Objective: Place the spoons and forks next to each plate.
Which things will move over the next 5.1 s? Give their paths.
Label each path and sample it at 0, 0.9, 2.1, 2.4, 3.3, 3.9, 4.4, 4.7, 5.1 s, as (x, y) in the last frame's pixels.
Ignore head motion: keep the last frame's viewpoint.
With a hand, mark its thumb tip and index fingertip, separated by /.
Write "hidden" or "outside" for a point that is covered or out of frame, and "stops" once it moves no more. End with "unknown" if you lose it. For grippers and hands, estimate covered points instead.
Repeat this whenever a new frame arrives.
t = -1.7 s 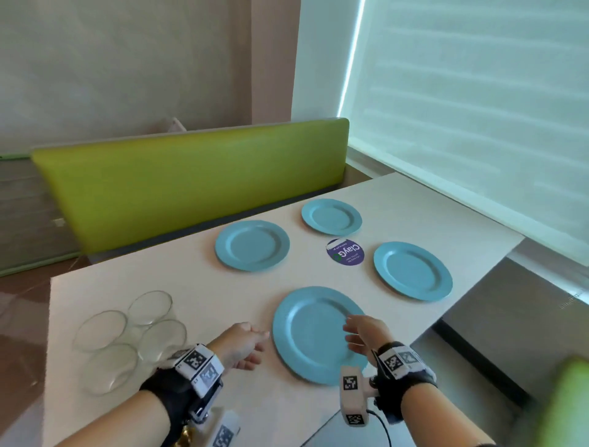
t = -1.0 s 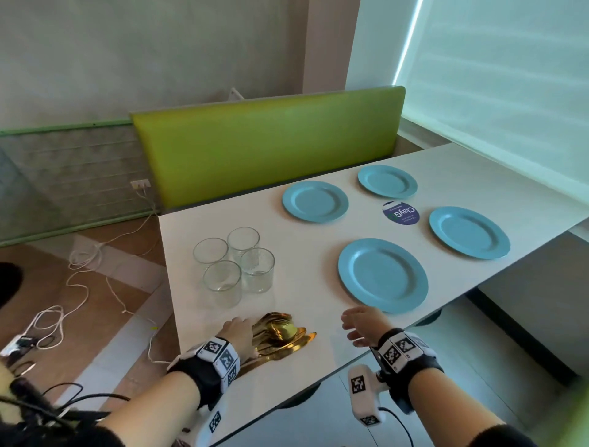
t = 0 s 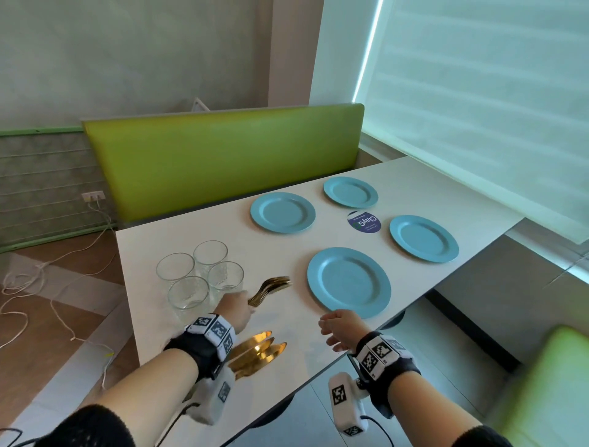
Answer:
bunch of gold forks and spoons: (258, 297) (346, 237) (342, 235) (350, 231) (384, 204) (379, 200) (378, 201) (379, 203) (380, 206)
gold spoon: hidden (388, 257) (376, 262) (379, 268) stops
gold spoon: hidden hidden hidden hidden (433, 208) (445, 217) (437, 217) (437, 217) (434, 210)
left hand: (251, 306)/(249, 304) (349, 244)/(351, 243) (347, 240)/(348, 238) (354, 235)/(356, 233) (390, 207)/(391, 204) (382, 207)/(385, 202) (383, 207)/(385, 202) (383, 210)/(385, 204) (385, 213)/(387, 207)
right hand: (320, 323)/(320, 325) (386, 255)/(389, 259) (378, 260)/(378, 263) (370, 232)/(370, 244) (424, 214)/(426, 214) (444, 222)/(444, 227) (440, 224)/(436, 227) (438, 225)/(435, 227) (414, 208)/(411, 208)

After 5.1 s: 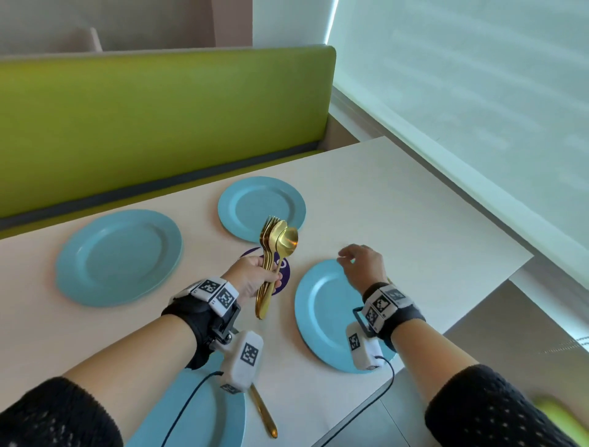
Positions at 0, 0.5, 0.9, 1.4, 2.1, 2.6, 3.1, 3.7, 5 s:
bunch of gold forks and spoons: (271, 264) (219, 289) (186, 246) (182, 223) (193, 221) (197, 221) (181, 234) (109, 241) (122, 236)
gold spoon: hidden hidden (259, 247) (306, 186) (303, 194) (297, 189) (306, 198) stops
gold spoon: hidden hidden hidden hidden hidden hidden hidden (199, 238) (181, 233)
left hand: (277, 278)/(279, 271) (228, 309)/(228, 303) (197, 256)/(196, 252) (192, 231)/(191, 229) (199, 229)/(200, 224) (202, 231)/(202, 228) (198, 246)/(191, 240) (112, 243)/(119, 244) (123, 242)/(129, 239)
right hand: (341, 258)/(339, 255) (238, 301)/(235, 297) (267, 242)/(265, 243) (310, 191)/(314, 200) (304, 197)/(307, 202) (301, 186)/(302, 186) (201, 250)/(198, 248) (201, 233)/(205, 241) (178, 221)/(182, 227)

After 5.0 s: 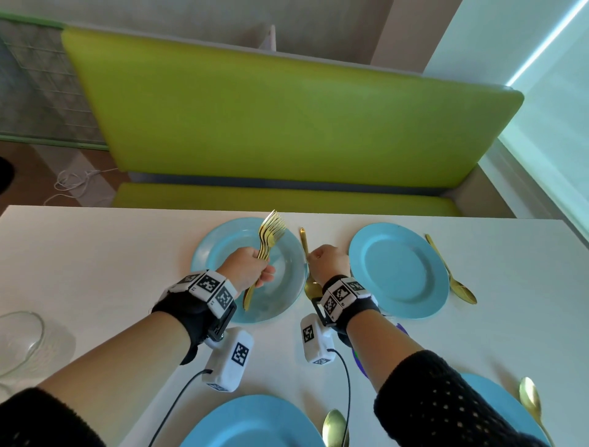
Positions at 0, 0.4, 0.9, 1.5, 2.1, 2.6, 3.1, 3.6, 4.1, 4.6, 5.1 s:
bunch of gold forks and spoons: (262, 255) (268, 257) (261, 251) (261, 247) (261, 251) (263, 256) (254, 280) (133, 354) (93, 295) (106, 259) (114, 255)
gold fork: hidden hidden (289, 264) (336, 271) (342, 264) stops
gold fork: hidden hidden hidden hidden hidden hidden hidden hidden (147, 322) (182, 297) (174, 284)
left hand: (259, 261)/(268, 262) (275, 269)/(279, 266) (271, 246)/(274, 259) (271, 237)/(272, 249) (272, 240)/(272, 252) (274, 248)/(273, 259) (251, 287)/(257, 290) (137, 382)/(146, 377) (94, 295)/(109, 303) (103, 264)/(116, 264) (111, 260)/(126, 258)
right hand: (311, 253)/(310, 259) (285, 264)/(280, 257) (312, 266)/(305, 266) (342, 275)/(340, 279) (345, 266)/(361, 264) (350, 265)/(360, 263) (315, 279)/(320, 274) (154, 368)/(157, 356) (166, 328)/(167, 327) (186, 292)/(190, 303) (176, 283)/(190, 280)

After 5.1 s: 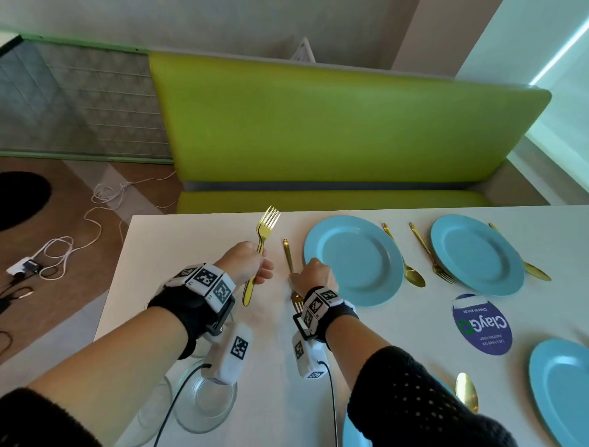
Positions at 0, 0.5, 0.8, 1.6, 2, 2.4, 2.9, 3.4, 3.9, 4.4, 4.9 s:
bunch of gold forks and spoons: (259, 252) (262, 254) (263, 255) (284, 277) (310, 353) (383, 425) hidden hidden hidden hidden hidden
gold fork: (293, 277) (300, 264) stops
gold fork: hidden hidden hidden hidden hidden hidden outside (535, 431) (526, 425) (529, 418) (532, 415)
gold fork: hidden hidden hidden hidden hidden hidden (435, 388) (455, 382) (466, 383) (467, 386) (472, 388)
left hand: (258, 256)/(267, 254) (260, 258)/(269, 256) (262, 260)/(271, 258) (280, 281)/(291, 281) (311, 367)/(316, 369) (384, 440)/(388, 433) (429, 390)/(442, 396) (448, 384)/(459, 386) (457, 383)/(473, 389) (466, 392)/(469, 386) (466, 390)/(476, 391)
right hand: (298, 275)/(305, 273) (302, 259)/(319, 259) (303, 259)/(319, 259) (313, 259)/(312, 281) (311, 349)/(307, 376) (388, 421)/(388, 446) (519, 438)/outside (538, 438)/(532, 427) (530, 433)/(525, 425) (536, 429)/(555, 424) (538, 423)/(560, 423)

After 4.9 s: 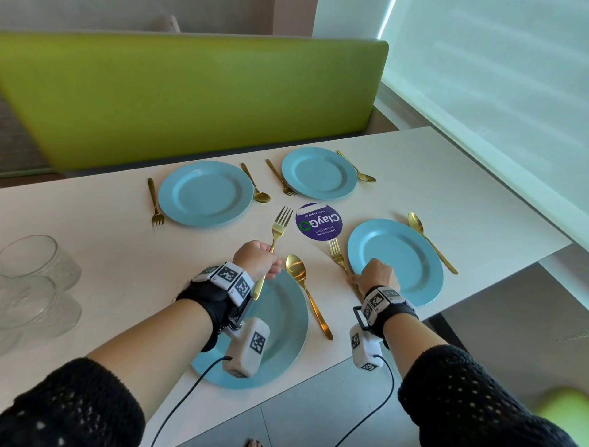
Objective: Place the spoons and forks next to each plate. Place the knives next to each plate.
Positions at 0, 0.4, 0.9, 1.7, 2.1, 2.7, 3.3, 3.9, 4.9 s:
gold fork: (271, 250) (273, 253) (255, 275) (109, 379) (113, 365) (126, 352) (136, 353) (101, 376) (101, 376)
bunch of gold knives: (92, 401) (92, 401) (92, 401) (92, 401) (92, 401) (92, 401) (92, 401) (92, 401) (78, 378)
left hand: (274, 255)/(276, 252) (274, 259)/(277, 255) (257, 288)/(266, 274) (90, 349)/(94, 338) (65, 355)/(79, 338) (76, 350)/(86, 336) (78, 357)/(88, 344) outside outside
right hand: (350, 276)/(367, 272) (351, 276)/(368, 270) (264, 266)/(269, 277) (151, 361)/(159, 364) (155, 359)/(166, 354) (171, 341)/(191, 336) (179, 342)/(198, 335) (131, 380)/(165, 367) (92, 411)/(117, 401)

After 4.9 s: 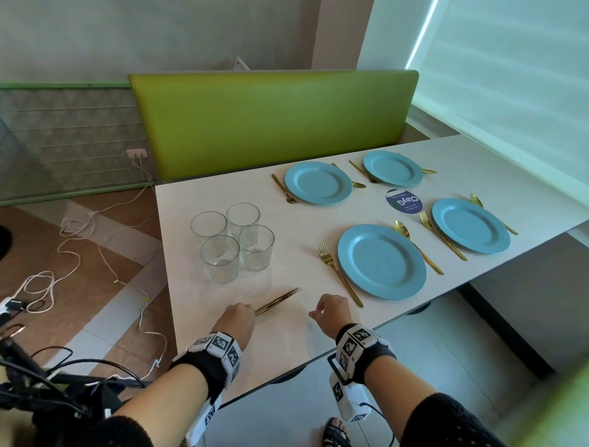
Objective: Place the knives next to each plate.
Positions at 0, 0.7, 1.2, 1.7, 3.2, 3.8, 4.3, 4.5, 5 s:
bunch of gold knives: (260, 311) (292, 289) (287, 266) (294, 261) (299, 256) (363, 235) (384, 202) (389, 201) (400, 203)
gold knife: hidden hidden hidden hidden hidden hidden (424, 223) (433, 233) (432, 235)
left hand: (241, 317)/(244, 312) (293, 302)/(298, 301) (288, 276)/(293, 278) (297, 269)/(300, 271) (301, 265)/(303, 264) (368, 247)/(366, 247) (381, 214)/(386, 214) (386, 212)/(388, 211) (396, 214)/(397, 214)
right hand: (310, 309)/(318, 308) (294, 293)/(296, 299) (327, 287)/(327, 289) (334, 276)/(332, 278) (353, 263)/(354, 265) (362, 241)/(360, 245) (425, 225)/(422, 229) (438, 235)/(435, 240) (442, 237)/(434, 241)

